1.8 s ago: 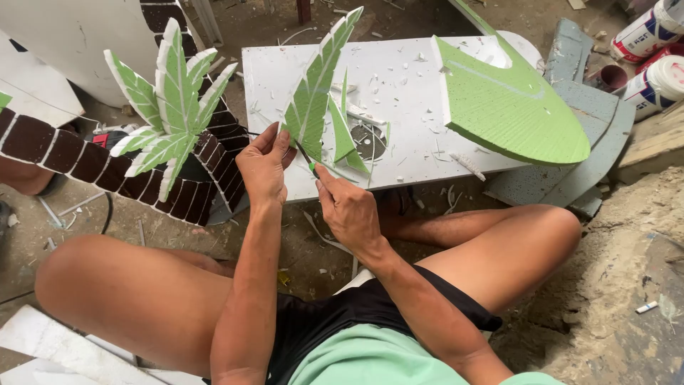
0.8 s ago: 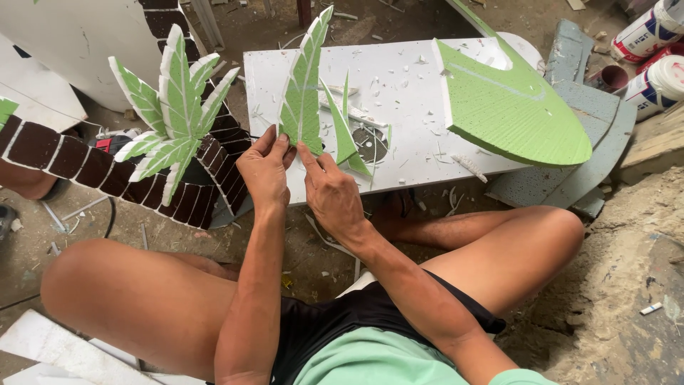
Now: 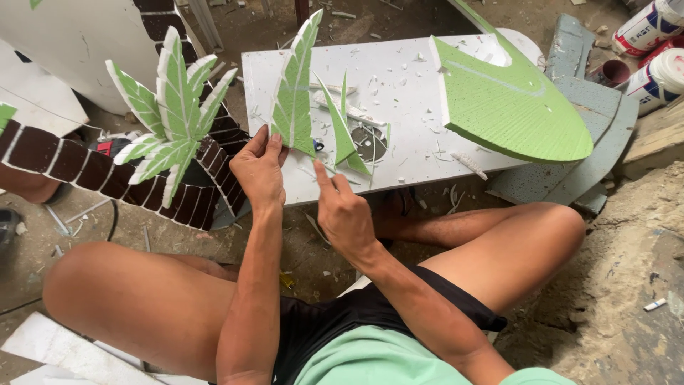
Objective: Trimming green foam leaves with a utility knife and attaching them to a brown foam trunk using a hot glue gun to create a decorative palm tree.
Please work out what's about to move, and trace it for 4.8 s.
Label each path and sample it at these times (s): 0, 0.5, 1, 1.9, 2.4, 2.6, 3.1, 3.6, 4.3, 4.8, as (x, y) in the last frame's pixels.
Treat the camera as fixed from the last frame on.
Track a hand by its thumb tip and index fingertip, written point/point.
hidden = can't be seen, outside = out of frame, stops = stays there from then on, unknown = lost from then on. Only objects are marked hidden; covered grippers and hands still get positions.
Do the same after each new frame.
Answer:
green foam leaf with white veins: (295, 88) (302, 86) (300, 145) (279, 114) (285, 122) (282, 120) (278, 114) (276, 116) (294, 123) (288, 127)
green utility knife: (322, 169) (346, 129) (356, 138) (298, 132) (315, 153) (308, 127) (294, 129) (289, 132) (312, 148) (314, 139)
left hand: (280, 133)/(265, 125) (299, 149)/(287, 131) (277, 131)/(273, 123) (282, 132)/(275, 125) (282, 132)/(275, 125) (286, 133)/(277, 127) (286, 133)/(277, 129) (283, 133)/(273, 129) (293, 135)/(283, 130) (284, 133)/(275, 130)
right hand: (325, 188)/(315, 161) (327, 137)/(341, 131) (357, 150)/(357, 147) (307, 145)/(303, 129) (323, 168)/(319, 148) (318, 157)/(313, 129) (305, 155)/(298, 126) (302, 160)/(294, 131) (320, 172)/(315, 145) (320, 155)/(315, 133)

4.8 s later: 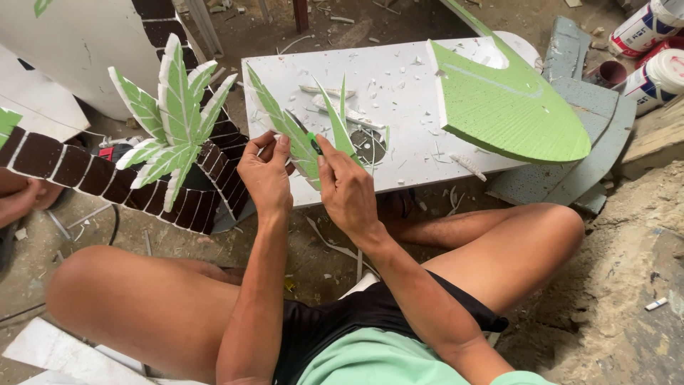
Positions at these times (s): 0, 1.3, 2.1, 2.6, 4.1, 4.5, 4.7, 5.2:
green foam leaf with white veins: (287, 130) (278, 122) (281, 128) (302, 153) (290, 116) (280, 112) (290, 123) (281, 110)
green utility knife: (313, 141) (302, 153) (314, 143) (338, 147) (302, 116) (295, 129) (309, 130) (297, 110)
left hand: (284, 136)/(275, 133) (283, 136)/(272, 135) (281, 138)/(270, 137) (287, 147)/(282, 130) (303, 135)/(288, 118) stops
right hand: (319, 157)/(314, 135) (313, 174)/(303, 150) (325, 170)/(319, 146) (312, 162)/(337, 135) (312, 135)/(310, 113) (306, 146)/(302, 126) (322, 148)/(317, 127) (309, 139)/(305, 109)

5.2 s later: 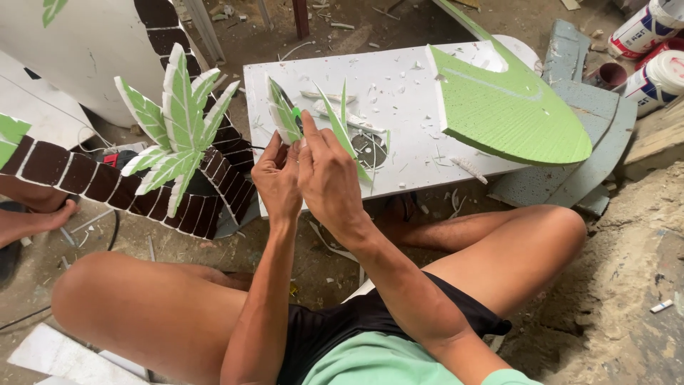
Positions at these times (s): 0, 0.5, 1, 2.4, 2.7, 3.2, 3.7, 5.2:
green foam leaf with white veins: (282, 115) (276, 112) (282, 119) (305, 148) (313, 138) (303, 130) (298, 121) (286, 121)
green utility knife: (297, 115) (289, 123) (301, 125) (343, 140) (345, 146) (334, 142) (326, 141) (311, 159)
left hand: (304, 140)/(285, 123) (300, 140)/(282, 124) (297, 138)/(280, 121) (290, 141)/(284, 132) (312, 145)/(307, 129) (303, 146)/(297, 133) (303, 145)/(296, 132) (295, 144)/(284, 132)
right hand: (309, 143)/(305, 114) (303, 156)/(296, 126) (311, 157)/(310, 125) (337, 152)/(344, 134) (331, 154)/(350, 133) (339, 155)/(337, 138) (332, 151)/(329, 136) (317, 175)/(315, 157)

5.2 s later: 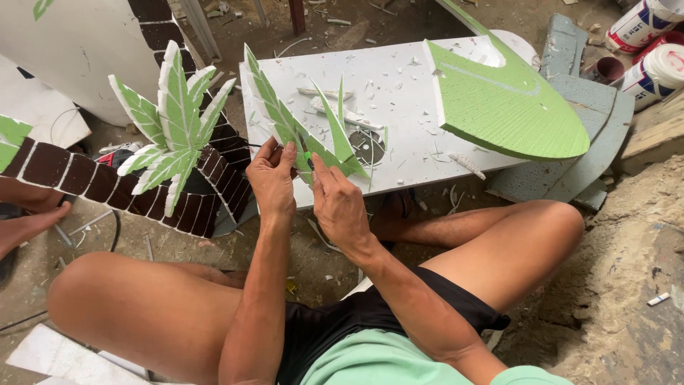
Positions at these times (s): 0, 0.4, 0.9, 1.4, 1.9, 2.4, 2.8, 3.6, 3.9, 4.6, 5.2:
green foam leaf with white veins: (283, 120) (281, 123) (275, 111) (273, 111) (275, 122) (287, 125) (289, 115) (292, 134) (289, 130) (277, 118) (284, 117)
green utility knife: (309, 158) (323, 158) (301, 133) (294, 138) (317, 151) (318, 123) (315, 107) (359, 134) (352, 131) (311, 157) (316, 150)
left hand: (293, 143)/(281, 131) (287, 142)/(275, 131) (296, 142)/(284, 133) (290, 141)/(281, 133) (282, 142)/(273, 134) (286, 141)/(280, 132) (297, 141)/(290, 126) (278, 142)/(274, 131) (292, 147)/(284, 138) stops
right hand: (316, 174)/(313, 156) (331, 176)/(328, 159) (307, 157)/(305, 131) (304, 166)/(298, 139) (323, 179)/(321, 151) (315, 132)/(316, 122) (297, 124)/(301, 123) (344, 139)/(351, 129) (350, 130)/(354, 122) (314, 166)/(314, 153) (325, 164)/(317, 152)

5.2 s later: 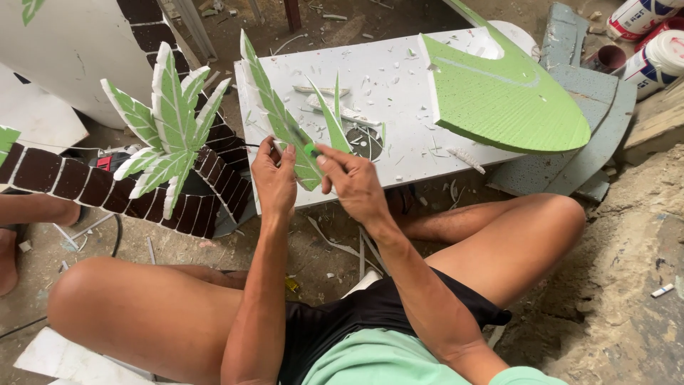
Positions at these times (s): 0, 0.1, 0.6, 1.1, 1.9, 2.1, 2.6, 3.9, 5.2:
green foam leaf with white veins: (279, 117) (283, 122) (285, 130) (282, 136) (286, 127) (284, 127) (280, 122) (279, 125) (273, 119)
green utility knife: (311, 150) (326, 135) (346, 151) (334, 158) (346, 133) (328, 138) (316, 141) (326, 173) (305, 157)
right hand: (320, 164)/(312, 151) (333, 152)/(328, 136) (321, 160)/(342, 134) (322, 170)/(340, 135) (350, 144)/(350, 128) (332, 151)/(334, 135) (321, 150)/(320, 135) (333, 186)/(329, 174) (314, 185)/(307, 158)

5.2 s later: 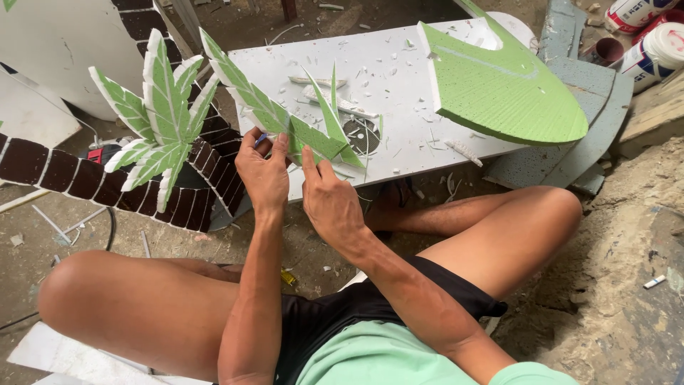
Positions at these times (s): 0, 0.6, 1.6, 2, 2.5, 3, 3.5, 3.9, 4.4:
green foam leaf with white veins: (269, 110) (263, 113) (271, 118) (263, 113) (259, 114) (255, 112) (249, 111) (244, 111) (251, 112)
green utility knife: (302, 150) (329, 144) (346, 125) (319, 140) (313, 150) (324, 172) (301, 136) (298, 143) (316, 166)
left hand: (280, 133)/(268, 122) (270, 130)/(258, 118) (295, 136)/(285, 127) (290, 133)/(275, 128) (284, 134)/(270, 130) (278, 128)/(263, 127) stops
right hand: (311, 178)/(304, 150) (336, 167)/(334, 139) (331, 131)/(343, 121) (321, 150)/(319, 134) (320, 161)/(317, 146) (332, 188)/(327, 172) (314, 161)/(306, 135) (308, 166)/(300, 141) (326, 194)/(314, 166)

